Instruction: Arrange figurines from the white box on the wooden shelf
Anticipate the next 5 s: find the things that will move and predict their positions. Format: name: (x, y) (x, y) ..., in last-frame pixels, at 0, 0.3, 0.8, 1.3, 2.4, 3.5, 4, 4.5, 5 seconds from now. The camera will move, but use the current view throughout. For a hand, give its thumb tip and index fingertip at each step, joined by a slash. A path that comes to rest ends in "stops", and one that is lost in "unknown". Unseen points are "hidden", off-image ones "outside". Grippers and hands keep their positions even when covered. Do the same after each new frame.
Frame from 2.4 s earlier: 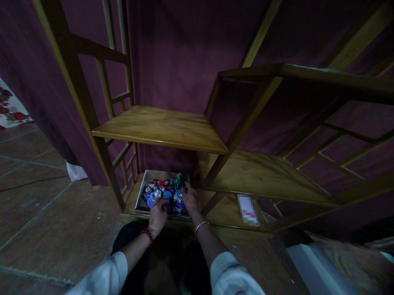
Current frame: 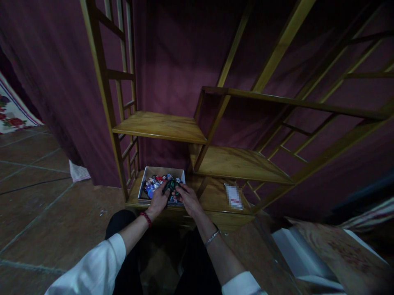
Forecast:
green figurine on a dark base: (171, 188) (172, 190) (175, 192) (176, 193) (181, 195) (205, 198) (218, 195) (224, 195) (226, 194)
left hand: (170, 189)/(170, 180) (170, 189)/(172, 181) (172, 190)/(176, 186) (174, 190)/(176, 183) (178, 196)/(179, 196) (203, 201)/(197, 184) (219, 198)/(214, 182) (224, 199)/(221, 184) (225, 194)/(223, 184)
right hand: (176, 186)/(176, 185) (178, 185)/(177, 187) (180, 193)/(178, 190) (181, 197)/(177, 191) (187, 198)/(185, 195) (209, 203)/(204, 197) (221, 198)/(216, 189) (227, 196)/(223, 188) (230, 195)/(224, 191)

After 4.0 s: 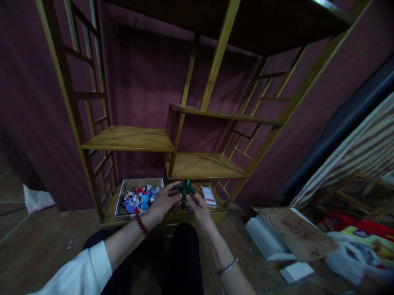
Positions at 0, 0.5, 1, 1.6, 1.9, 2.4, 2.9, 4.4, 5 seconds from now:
green figurine on a dark base: (185, 193) (190, 193) (191, 192) (200, 189) (207, 184) (218, 172) (222, 169) (253, 131) (263, 111)
left hand: (185, 196)/(182, 183) (189, 196)/(188, 184) (190, 191)/(189, 184) (203, 190)/(198, 190) (208, 185)/(204, 185) (217, 175)/(214, 173) (220, 172)/(216, 169) (249, 132)/(244, 135) (258, 114)/(255, 119)
right hand: (188, 196)/(185, 189) (192, 194)/(191, 188) (195, 193)/(192, 190) (205, 190)/(199, 186) (211, 185)/(206, 184) (220, 182)/(217, 173) (224, 182)/(222, 171) (254, 143)/(249, 138) (262, 124)/(259, 121)

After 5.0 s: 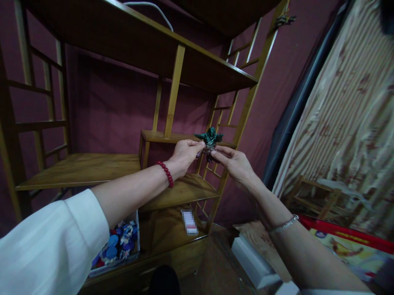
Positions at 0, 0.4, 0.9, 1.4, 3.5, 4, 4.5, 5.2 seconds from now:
green figurine on a dark base: (210, 141) (210, 134) (203, 126) (195, 122) (185, 121) (183, 121) (185, 122) (193, 125)
left hand: (206, 144)/(205, 147) (205, 139)/(205, 140) (198, 130)/(195, 130) (196, 132)/(196, 130) unknown
right hand: (210, 152)/(210, 147) (211, 144)/(211, 141) (204, 134)/(206, 132) (196, 130)/(199, 128) (187, 133)/(186, 130) (186, 133)/(185, 130) (188, 134)/(185, 130) (192, 136)/(190, 130)

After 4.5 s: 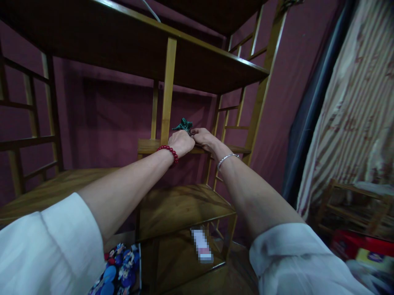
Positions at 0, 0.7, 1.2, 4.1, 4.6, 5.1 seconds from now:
green figurine on a dark base: (184, 127) (192, 130) (192, 129) (189, 128) (189, 129) (183, 131)
left hand: (191, 141)/(187, 140) (190, 138)/(184, 132) (190, 141)/(186, 135) unknown
right hand: (189, 140)/(186, 136) (194, 142)/(191, 136) (195, 142)/(194, 138) (192, 142)/(195, 136) (201, 139)/(202, 136) unknown

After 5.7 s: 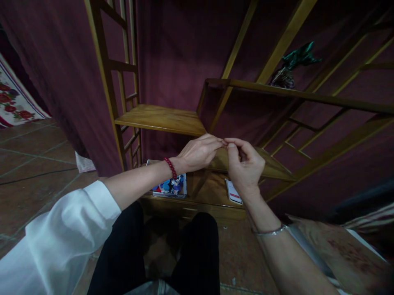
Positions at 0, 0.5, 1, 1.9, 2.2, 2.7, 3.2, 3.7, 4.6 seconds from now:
white and silver figurine: hidden hidden hidden (154, 178) (157, 176) (159, 171) (160, 171) (162, 172) (164, 172)
left hand: (215, 150)/(226, 149) (172, 177)/(179, 175) (156, 186)/(159, 183) (154, 181)/(157, 179) (156, 179)/(158, 176) (158, 174)/(159, 174) (163, 173)/(162, 173) (165, 174)/(164, 175) (164, 174)/(165, 172)
right hand: (232, 146)/(226, 142) (179, 177)/(174, 173) (166, 191)/(164, 188) (161, 182)/(159, 183) (162, 177)/(160, 178) (165, 173)/(164, 169) (171, 180)/(169, 175) (166, 182)/(167, 176) (166, 180)/(164, 178)

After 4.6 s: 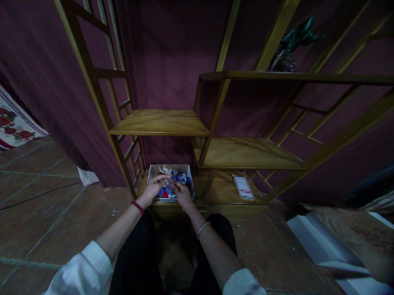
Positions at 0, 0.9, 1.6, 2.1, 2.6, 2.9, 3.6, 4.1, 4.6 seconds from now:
white and silver figurine: (167, 177) (171, 173) (178, 172) (175, 172) (171, 173) (168, 174) (165, 180) (168, 180) (177, 178)
left hand: (168, 180)/(169, 178) (167, 183)/(167, 176) (173, 181)/(173, 177) (169, 178)/(172, 175) (167, 179)/(169, 176) (166, 182)/(167, 178) (164, 189)/(166, 184) (167, 191)/(166, 180) (171, 188)/(174, 179)
right hand: (172, 185)/(169, 183) (173, 183)/(170, 180) (180, 184)/(178, 182) (175, 185)/(174, 180) (173, 186)/(172, 182) (173, 187)/(171, 183) (175, 190)/(172, 184) (179, 191)/(174, 186) (183, 190)/(180, 187)

